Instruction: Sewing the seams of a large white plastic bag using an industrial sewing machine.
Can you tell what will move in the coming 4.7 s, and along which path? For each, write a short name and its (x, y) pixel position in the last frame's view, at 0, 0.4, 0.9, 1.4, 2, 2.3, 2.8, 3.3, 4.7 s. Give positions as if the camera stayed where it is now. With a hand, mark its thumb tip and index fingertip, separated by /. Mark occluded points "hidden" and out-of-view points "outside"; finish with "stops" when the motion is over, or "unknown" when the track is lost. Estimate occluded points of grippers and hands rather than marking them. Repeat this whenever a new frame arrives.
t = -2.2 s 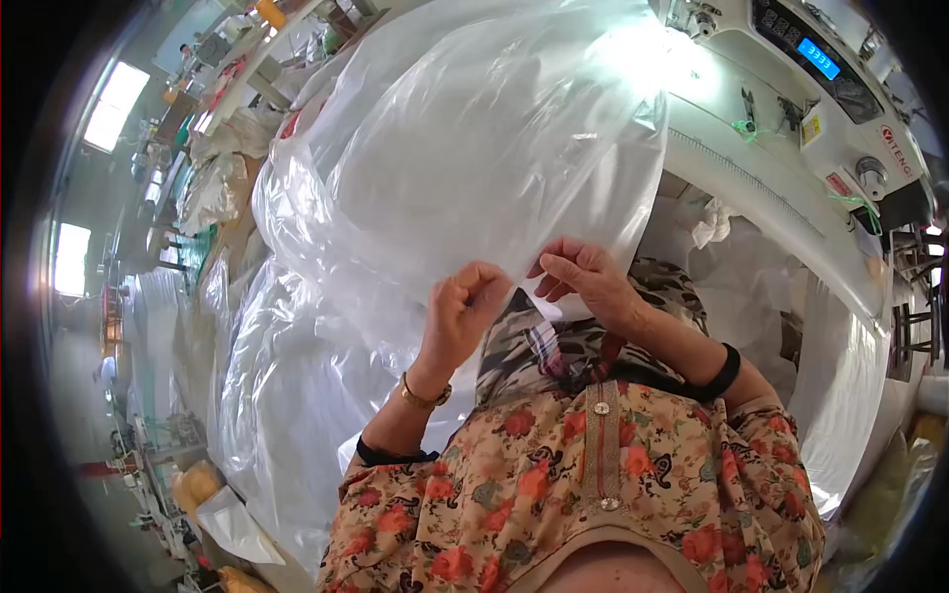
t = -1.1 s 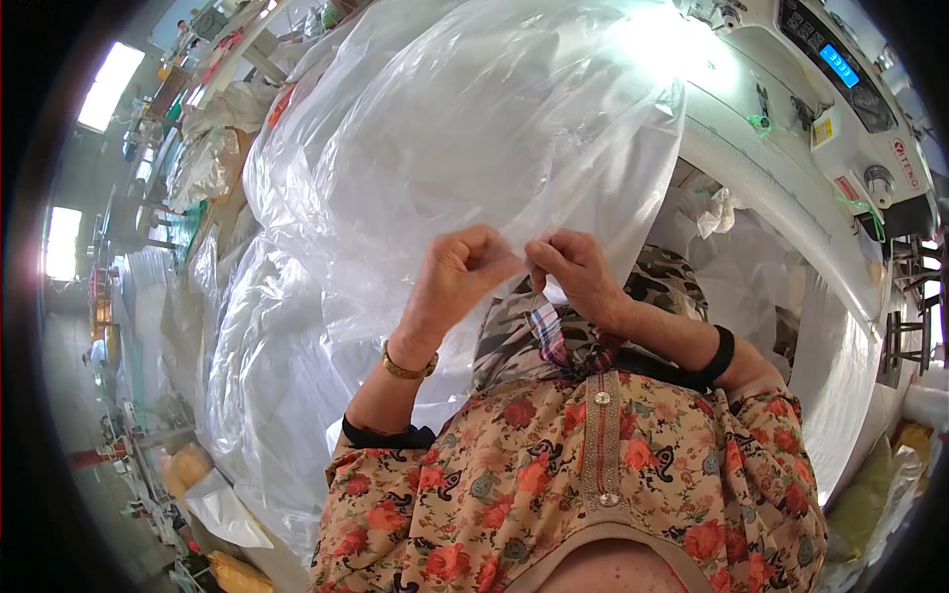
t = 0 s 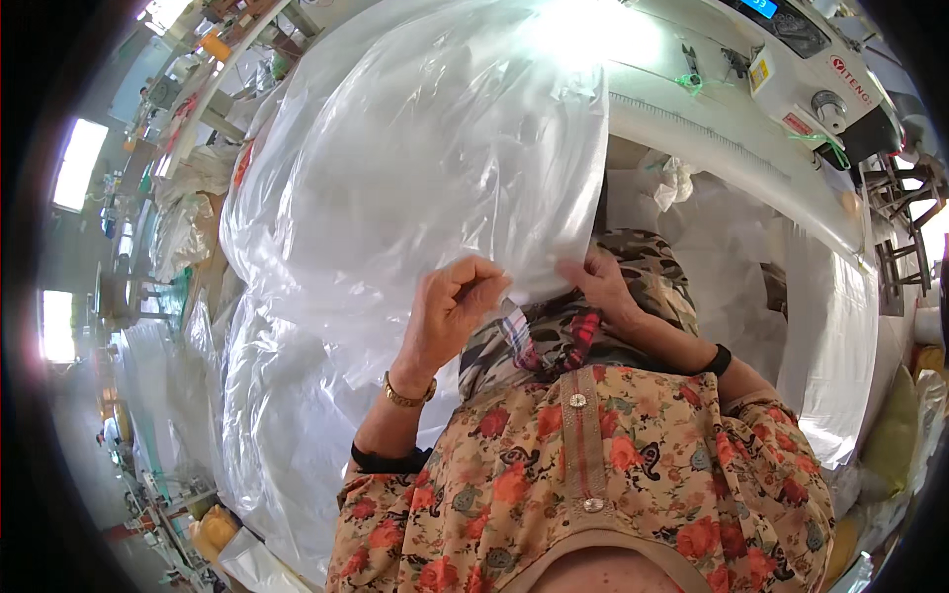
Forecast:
large translucent plastic bag: (423, 170) (412, 192) (403, 209) (405, 152) (403, 191) (406, 175) (433, 127) (441, 105) (427, 123)
left hand: (503, 281)/(502, 286) (524, 305)/(523, 303) (520, 301)/(507, 298) (507, 316)/(510, 311) (521, 324)/(523, 320) (509, 322)/(518, 301) (507, 301)/(523, 280) (532, 208)/(537, 208) (502, 252)/(465, 215)
right hand: (562, 257)/(556, 255) (533, 351)/(527, 339) (531, 371)/(520, 362) (452, 210)/(441, 197) (605, 98)/(594, 88) (585, 97)/(577, 85) (572, 80)/(583, 65) (577, 81)/(588, 67) (633, 185)/(648, 148)

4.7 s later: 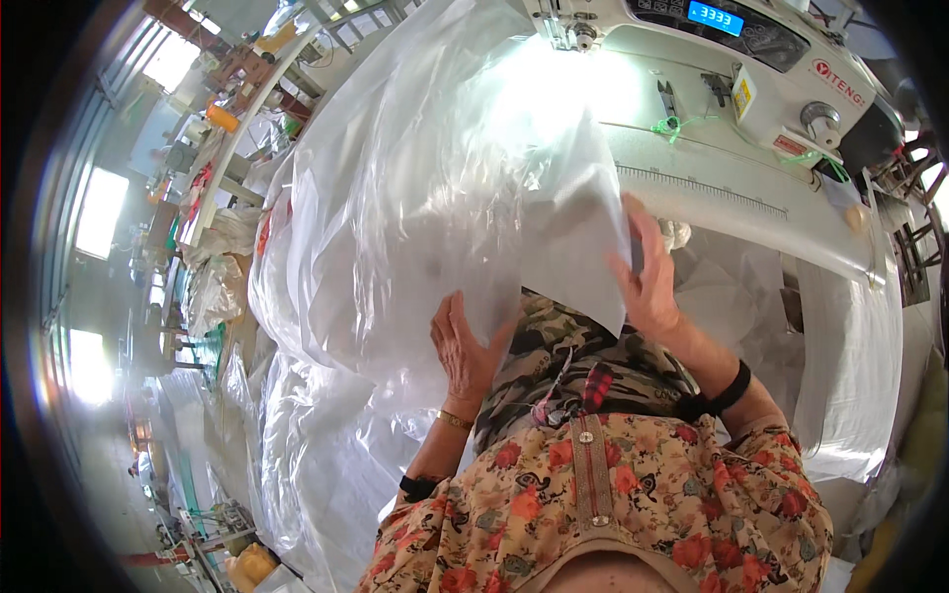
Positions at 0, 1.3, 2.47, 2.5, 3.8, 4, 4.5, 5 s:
large translucent plastic bag: (415, 215) (419, 271) (409, 285) (413, 282) (410, 239) (410, 233) (410, 197) (404, 218)
left hand: (503, 323)/(464, 293) (357, 311)/(354, 299) (537, 325)/(529, 270) (545, 330)/(534, 269) (550, 309)/(548, 303) (555, 307)/(549, 303) (479, 289)/(472, 289) (517, 324)/(517, 321)
right hand: (616, 252)/(627, 211) (500, 364)/(496, 372) (500, 403)/(515, 387) (501, 408)/(514, 391) (560, 353)/(568, 361) (547, 382)/(562, 378) (553, 247)/(554, 241) (528, 320)/(524, 309)

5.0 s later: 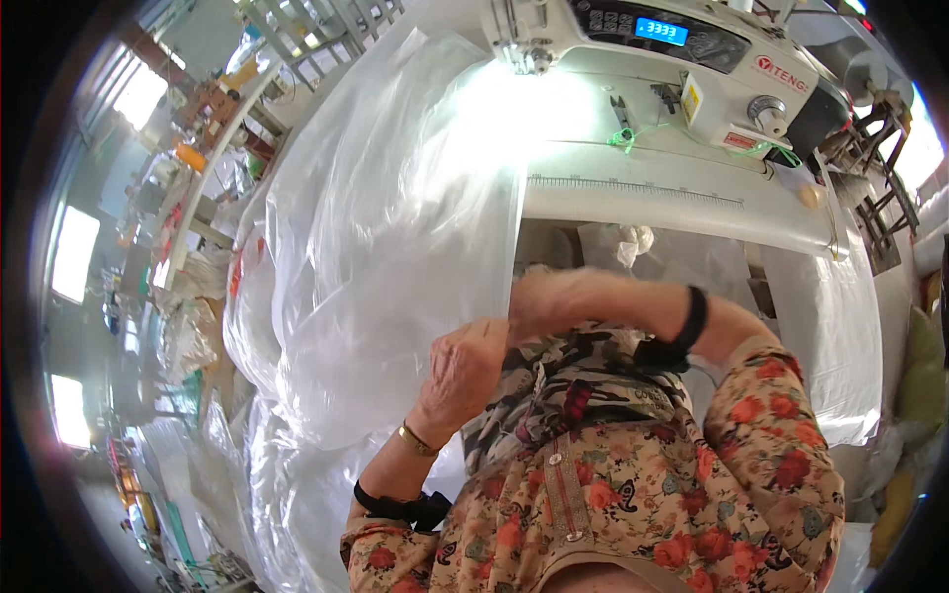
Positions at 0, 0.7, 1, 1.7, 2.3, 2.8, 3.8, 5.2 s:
large translucent plastic bag: (378, 245) (393, 239) (397, 223) (380, 186) (377, 186) (369, 192) (348, 190) (351, 178)
left hand: (497, 340)/(497, 337) (501, 339)/(501, 306) (509, 329)/(521, 307) (510, 187)/(509, 195) (507, 124)/(502, 103) (354, 283)/(356, 257) (482, 135)/(484, 133) (503, 112)/(481, 120)
right hand: (506, 337)/(501, 327) (522, 161)/(521, 152) (523, 149)/(528, 133) (524, 148)/(541, 144) (533, 140)/(534, 133) (562, 141)/(529, 114) (564, 168)/(569, 160) (520, 140)/(529, 134)

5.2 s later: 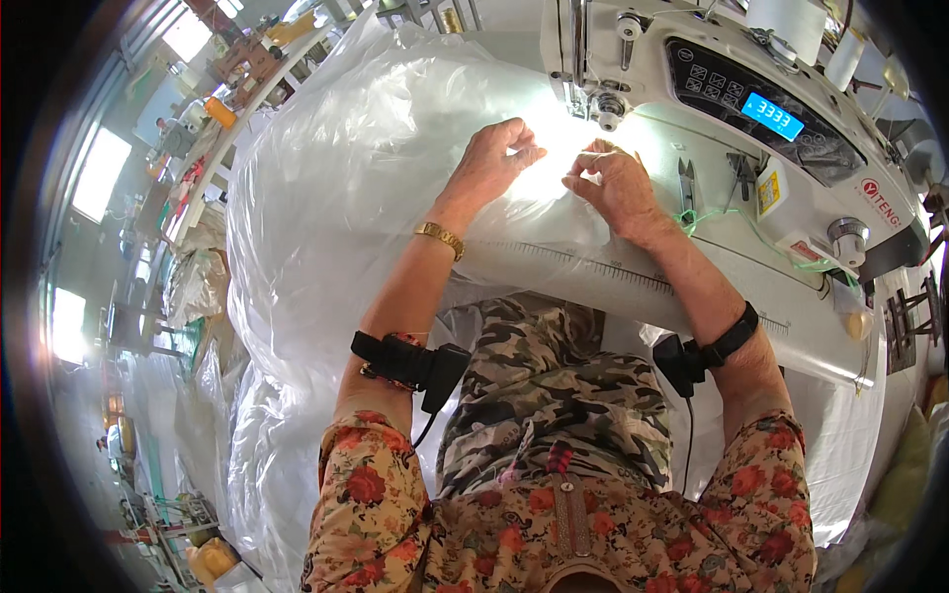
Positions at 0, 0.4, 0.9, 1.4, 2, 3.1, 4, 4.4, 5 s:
large translucent plastic bag: (363, 200) (371, 203) (362, 212) (359, 200) (361, 202) (349, 221) stops
left hand: (550, 151)/(522, 154) (566, 172)/(554, 166) (566, 179)/(553, 175) (571, 163)/(555, 160) (577, 177)/(564, 177) (588, 193)/(585, 182) (592, 214)/(592, 207) (585, 214)/(588, 208) (580, 256)/(579, 232)
right hand: (563, 189)/(575, 181) (578, 174)/(583, 164) (587, 168)/(597, 161) (554, 241)/(556, 193) (545, 267)/(558, 204) (617, 239)/(614, 228) (613, 218)/(619, 205) (602, 225)/(608, 211) (615, 220)/(608, 205)

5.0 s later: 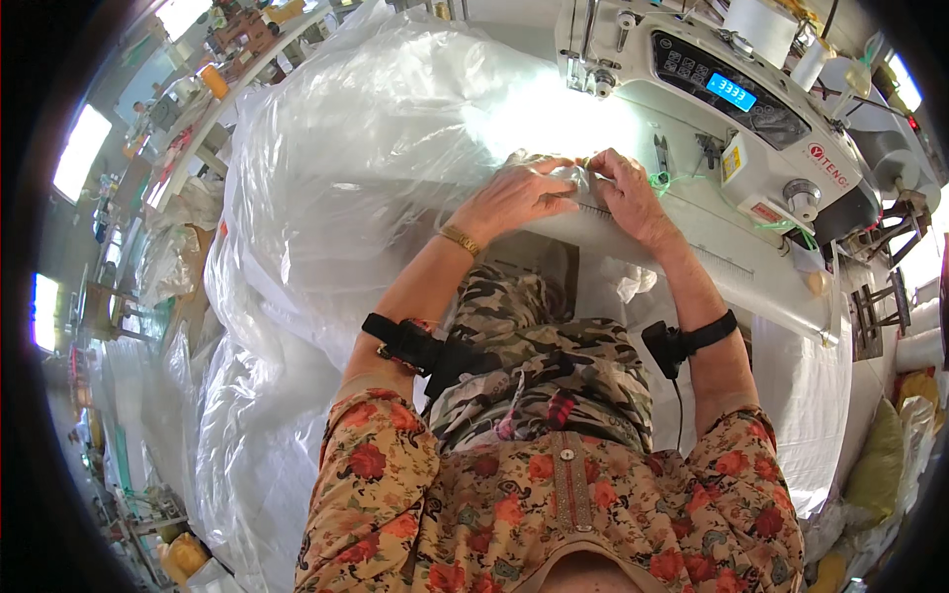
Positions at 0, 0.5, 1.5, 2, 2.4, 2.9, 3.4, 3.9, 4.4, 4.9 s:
large translucent plastic bag: (356, 170) (361, 155) (360, 148) (355, 149) (370, 153) (385, 140) (380, 126) (374, 127) (367, 143) (360, 146)
thread snips with green string: (661, 153) (661, 153) (661, 153) (661, 153) (661, 153) (661, 153) (661, 153) (661, 153) (657, 152) (619, 151)
left hand: (568, 209)/(566, 191) (477, 215)/(477, 191) (440, 146)/(438, 147) (425, 146)/(429, 142) (546, 176)/(570, 157) (532, 190)/(555, 179) (534, 167)/(553, 158) (532, 128)/(537, 114) (515, 110)/(523, 99) (501, 127)/(500, 120)
right hand: (599, 181)/(593, 169) (602, 185)/(585, 173) (593, 190)/(574, 180) (591, 194)/(577, 186) (580, 192)/(572, 184) (586, 174)/(576, 159) (578, 165)/(575, 153) (577, 167)/(574, 150) (647, 164)/(664, 151) (613, 166)/(622, 152)

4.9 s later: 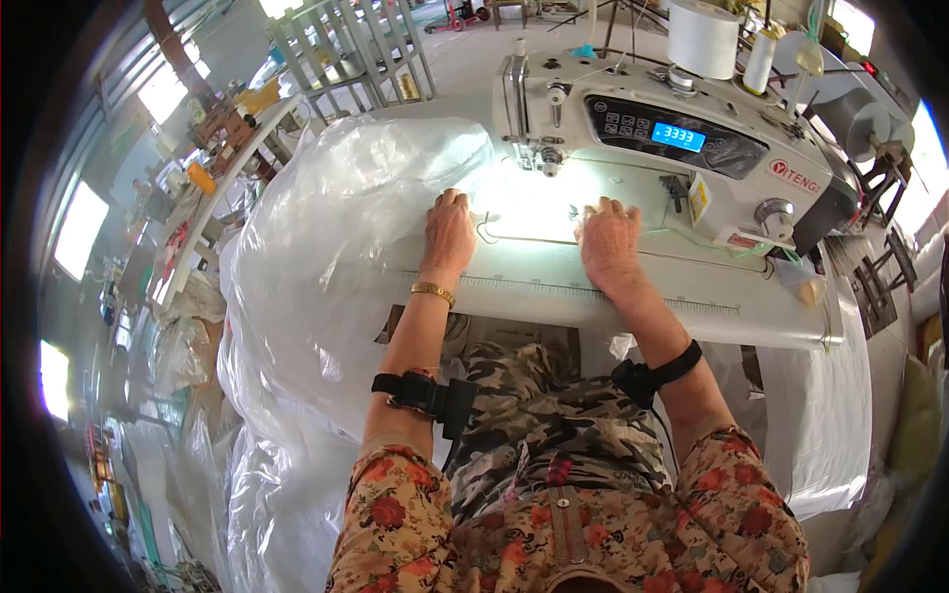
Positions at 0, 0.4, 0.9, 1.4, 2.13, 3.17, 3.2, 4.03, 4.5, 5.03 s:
large translucent plastic bag: (341, 252) (333, 247) (333, 248) (332, 253) (446, 372) (463, 337) (469, 340) (485, 342) (481, 353) (407, 344)
thread snips with green string: (583, 218) (538, 215) (525, 204) (606, 204) (640, 222) stops
white woven plastic sheet: hidden hidden hidden hidden hidden (723, 414) (723, 414) (681, 408) (732, 400) (763, 436)
left hand: (469, 213)/(468, 206) (477, 219)/(478, 209) (480, 220)/(480, 214) (459, 213)/(454, 210) (433, 236)/(423, 210) (268, 284)/(257, 264) (283, 265)/(270, 239) (489, 271)/(473, 241) (480, 271)/(467, 242) (634, 332)/(649, 279)
right hand: (582, 231)/(589, 214) (542, 225)/(550, 214) (535, 223)/(542, 224) (577, 223)/(589, 191) (593, 348)/(573, 329) (633, 337)/(621, 332) (628, 334)/(617, 327) (685, 404)/(702, 394) (825, 404)/(832, 383) (914, 282)/(911, 200)

